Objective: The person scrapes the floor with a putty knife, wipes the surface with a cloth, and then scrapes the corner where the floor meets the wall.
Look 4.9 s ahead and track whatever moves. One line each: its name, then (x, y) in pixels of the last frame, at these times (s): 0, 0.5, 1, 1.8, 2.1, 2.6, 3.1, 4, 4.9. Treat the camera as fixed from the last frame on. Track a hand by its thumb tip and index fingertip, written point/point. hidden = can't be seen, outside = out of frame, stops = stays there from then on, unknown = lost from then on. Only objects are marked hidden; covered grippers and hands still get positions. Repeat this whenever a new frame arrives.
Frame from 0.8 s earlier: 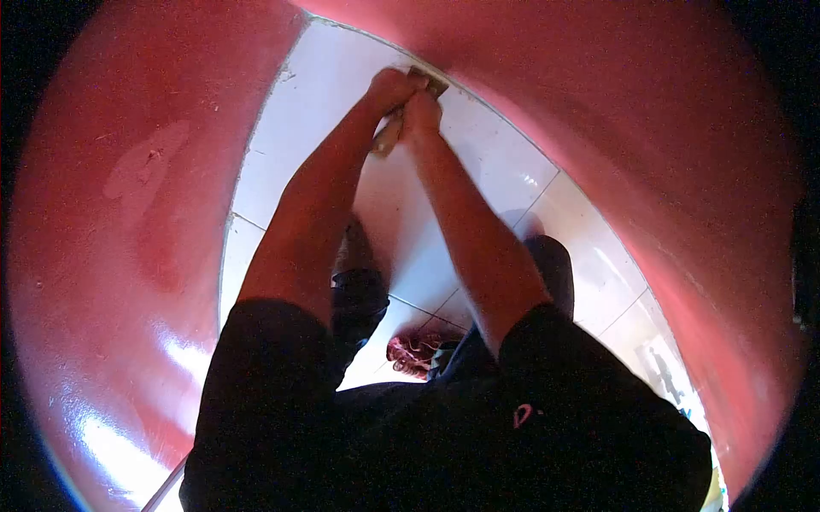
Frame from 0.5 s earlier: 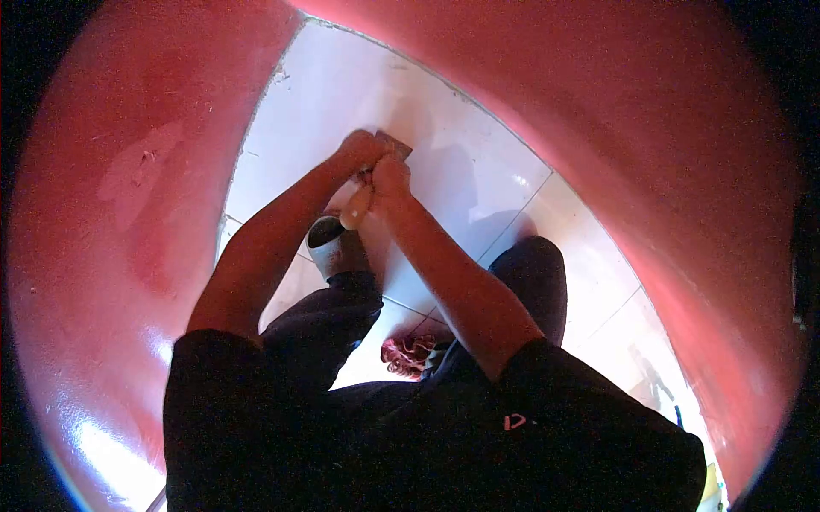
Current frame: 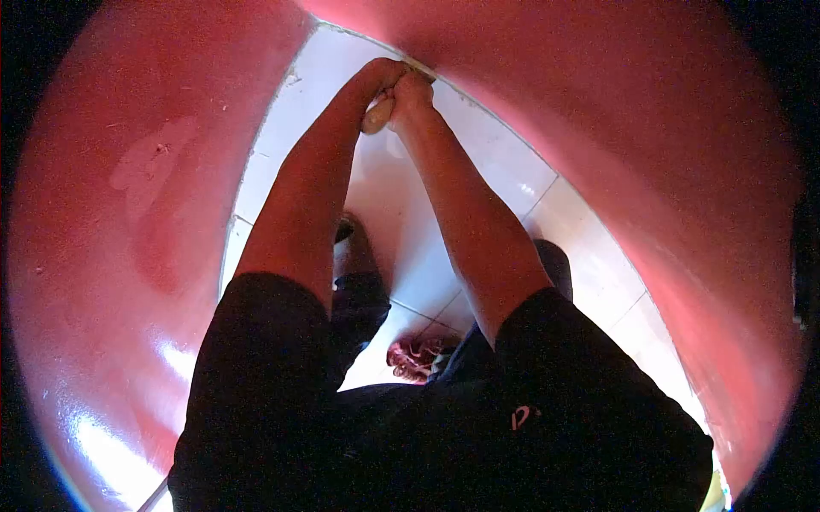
putty knife with wooden handle: (395, 97) (421, 176) (470, 220) (492, 221) (505, 219) (523, 230) (546, 209) (467, 173) (457, 235)
left hand: (417, 86)/(411, 97) (428, 146)/(422, 148) (479, 170)/(470, 172) (504, 169)/(492, 174) (517, 182)/(506, 176) (534, 206)/(523, 201) (545, 186)/(537, 191) (472, 144)/(462, 155) (460, 199)/(454, 207)
right hand: (401, 63)/(392, 71) (431, 139)/(418, 138) (485, 187)/(470, 188) (504, 194)/(494, 193) (520, 189)/(498, 194) (531, 204)/(520, 206) (549, 188)/(536, 195) (477, 137)/(459, 148) (445, 201)/(441, 221)

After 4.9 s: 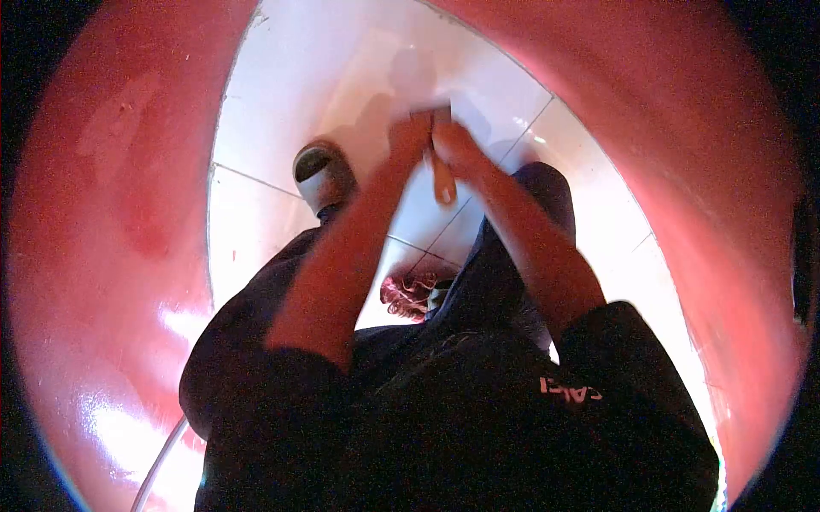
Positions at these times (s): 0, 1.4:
putty knife with wooden handle: (437, 152) (425, 114)
left hand: (436, 113)/(432, 123) (414, 75)/(420, 99)
right hand: (421, 116)/(419, 140) (407, 81)/(407, 102)

